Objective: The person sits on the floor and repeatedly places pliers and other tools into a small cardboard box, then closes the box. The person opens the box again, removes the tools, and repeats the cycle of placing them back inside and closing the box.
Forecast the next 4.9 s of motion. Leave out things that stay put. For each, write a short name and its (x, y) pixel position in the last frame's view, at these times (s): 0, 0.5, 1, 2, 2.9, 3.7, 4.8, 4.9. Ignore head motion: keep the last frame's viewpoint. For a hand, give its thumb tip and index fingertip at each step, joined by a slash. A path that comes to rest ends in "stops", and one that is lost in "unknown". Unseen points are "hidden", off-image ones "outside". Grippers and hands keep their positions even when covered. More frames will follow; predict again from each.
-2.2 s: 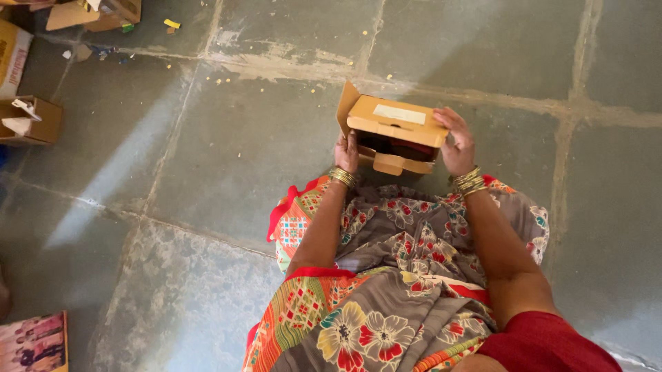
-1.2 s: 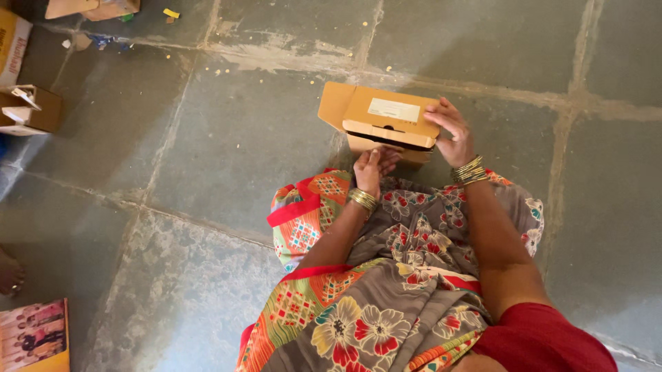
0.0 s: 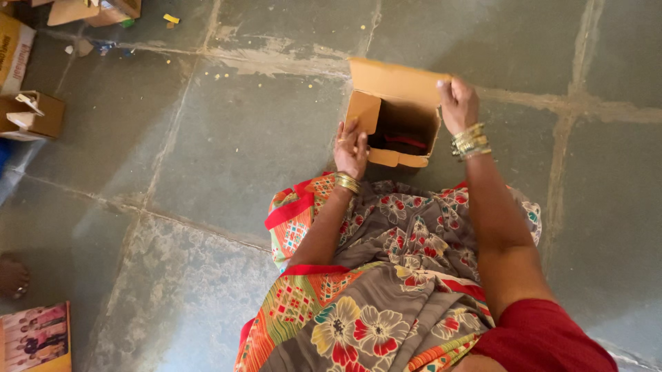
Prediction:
left hand: (364, 133)/(362, 126) (386, 152)/(388, 159) (382, 145)/(382, 142) (381, 145)/(373, 138) (373, 139)/(381, 143) (375, 137)/(382, 142) (378, 145)/(382, 150) (376, 147)/(378, 156)
right hand: (440, 79)/(441, 85) (422, 137)/(417, 125) (414, 148)/(414, 145) (434, 130)/(446, 128) (404, 148)/(407, 137) (406, 148)/(412, 136) (396, 140)/(403, 138) (397, 138)/(403, 136)

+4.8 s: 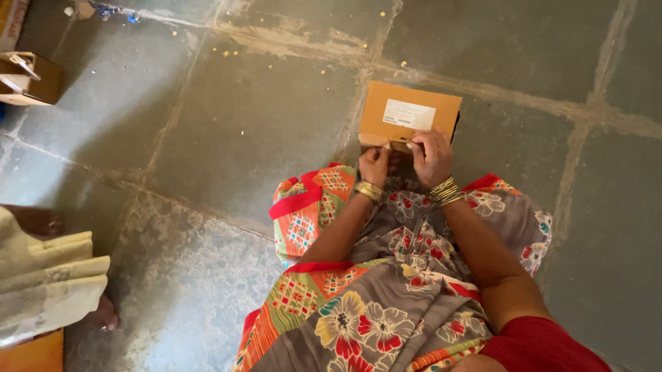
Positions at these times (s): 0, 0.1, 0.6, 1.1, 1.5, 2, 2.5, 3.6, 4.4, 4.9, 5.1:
small brown cardboard box with white label: (410, 120) (410, 118) (416, 121) (411, 137) (411, 135) (413, 132) (414, 130) (415, 134) (415, 132) stops
left hand: (388, 145)/(391, 150) (387, 147)/(388, 156) (405, 105)/(401, 76) (403, 99)/(393, 96) (377, 90)/(376, 84) (391, 97)/(396, 72) (403, 121)/(396, 91) (360, 128)/(368, 116) (359, 127)/(371, 130) (367, 113)/(363, 89) (399, 113)/(395, 89)
right hand: (409, 142)/(416, 140) (410, 140)/(417, 139) (428, 113)/(436, 90) (414, 112)/(418, 93) (460, 97)/(453, 94) (456, 123)/(468, 102) (419, 127)/(431, 103) (480, 135)/(456, 120) (461, 131)/(441, 133) (492, 113)/(511, 83) (437, 118)/(447, 92)

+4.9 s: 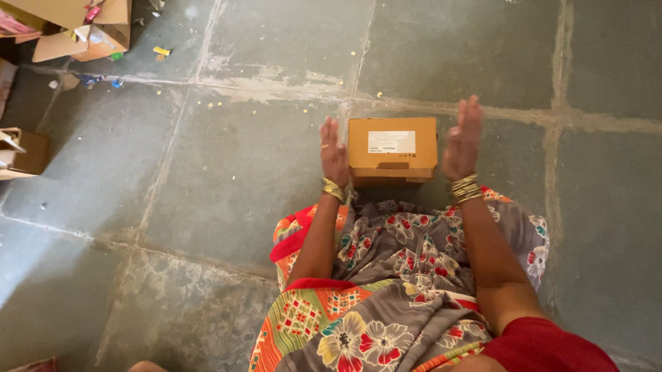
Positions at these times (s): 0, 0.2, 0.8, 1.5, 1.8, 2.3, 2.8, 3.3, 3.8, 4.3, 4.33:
left hand: (342, 143)/(335, 122) (372, 140)/(365, 119) (351, 146)/(345, 130) (344, 153)/(356, 143) (343, 154)/(357, 147) (344, 153)/(359, 162) (361, 159)/(349, 139) (364, 159)/(351, 138) (366, 170)/(344, 149) (363, 165)/(349, 151) (363, 165)/(349, 151)
right hand: (453, 130)/(465, 103) (406, 140)/(411, 116) (427, 138)/(440, 113) (444, 144)/(422, 145) (431, 150)/(410, 158) (434, 147)/(418, 151) (428, 152)/(433, 129) (419, 160)/(420, 140) (410, 172)/(422, 145) (418, 166)/(420, 162) (418, 165)/(420, 162)

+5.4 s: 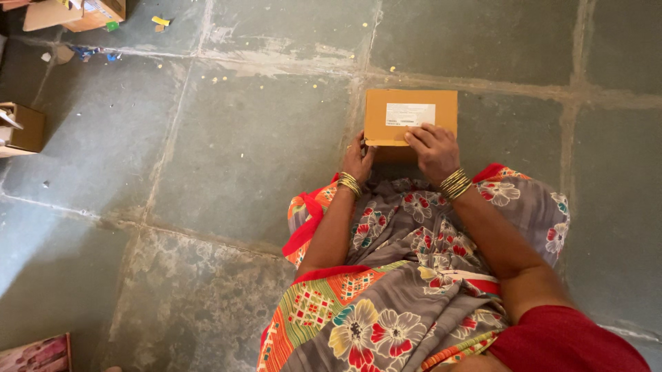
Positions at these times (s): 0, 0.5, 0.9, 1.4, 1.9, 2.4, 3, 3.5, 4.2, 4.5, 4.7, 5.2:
red-handled pliers: hidden hidden hidden hidden (418, 136) (418, 136) (418, 136) (409, 137) (401, 138) (414, 126) (448, 109) (495, 129)
left hand: (375, 143)/(364, 129) (376, 144)/(364, 130) (376, 144)/(364, 129) (379, 144)/(363, 128) (408, 161)/(406, 141) (412, 160)/(408, 139) (371, 138)/(366, 129) (373, 140)/(372, 131) (374, 140)/(370, 130) (372, 137)/(367, 128) stops
right hand: (416, 142)/(408, 133) (418, 135)/(416, 130) (413, 154)/(411, 144) (429, 120)/(428, 123) (443, 95)/(447, 74) (435, 123)/(442, 88) (432, 117)/(432, 104) (406, 155)/(401, 144) (397, 141)/(403, 138) (428, 132)/(426, 130) (463, 122)/(463, 120) (489, 131)/(490, 133)

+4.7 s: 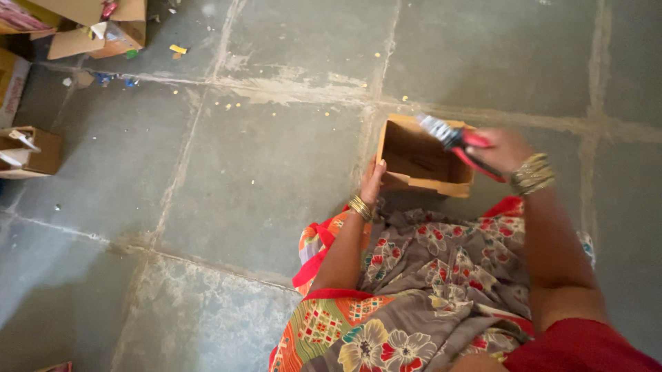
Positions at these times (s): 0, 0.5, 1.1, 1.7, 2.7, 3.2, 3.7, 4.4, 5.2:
red-handled pliers: (458, 142) (507, 160) (491, 171) stops
thin yellowish tester screwdriver: hidden (425, 163) (425, 163) hidden hidden hidden (507, 119) (497, 164) (503, 167)
left hand: (382, 164)/(377, 155) (379, 166)/(375, 157) (383, 165)/(379, 156) (380, 170)/(376, 161) (384, 169)/(380, 160) (383, 166)/(376, 159) (379, 165)/(373, 159) (380, 166)/(383, 166) (383, 166)/(387, 169)
right hand: (472, 154)/(472, 152) (499, 162)/(499, 164) (495, 156)/(500, 152) (405, 175)/(402, 166) (409, 185)/(410, 182) (421, 174)/(419, 171) (507, 141)/(504, 132) (493, 171)/(495, 174) (409, 173)/(408, 167)

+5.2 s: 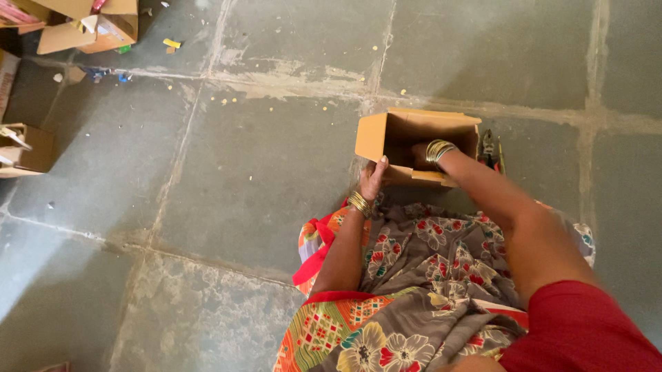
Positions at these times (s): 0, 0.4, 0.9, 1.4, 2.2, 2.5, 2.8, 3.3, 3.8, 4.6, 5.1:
small brown cardboard box with white label: (424, 146) (428, 148) (429, 147) (434, 159) (423, 140) (455, 128) (496, 108) (485, 89) (417, 137) (404, 141) (409, 136)
small silver wrench: hidden hidden hidden hidden hidden hidden (474, 168) (474, 168) (474, 168) (474, 168) (469, 142)
left hand: (383, 158)/(387, 161) (385, 158)/(388, 163) (385, 159)/(388, 162) (386, 160)/(389, 163) (338, 156)/(357, 155) (340, 155)/(361, 157) (342, 155)/(362, 158) (342, 157)/(362, 159) (336, 155)/(332, 149) (341, 156)/(340, 149) (375, 157)/(352, 138)
right hand: (409, 165)/(408, 159) (411, 171)/(412, 167) (411, 172)/(413, 170) (402, 155)/(406, 157) (467, 135)/(466, 134) (510, 131)/(505, 124) (527, 132)/(511, 126) (517, 101)/(524, 85) (416, 167)/(406, 158) (506, 126)/(508, 116) (455, 167)/(450, 152)

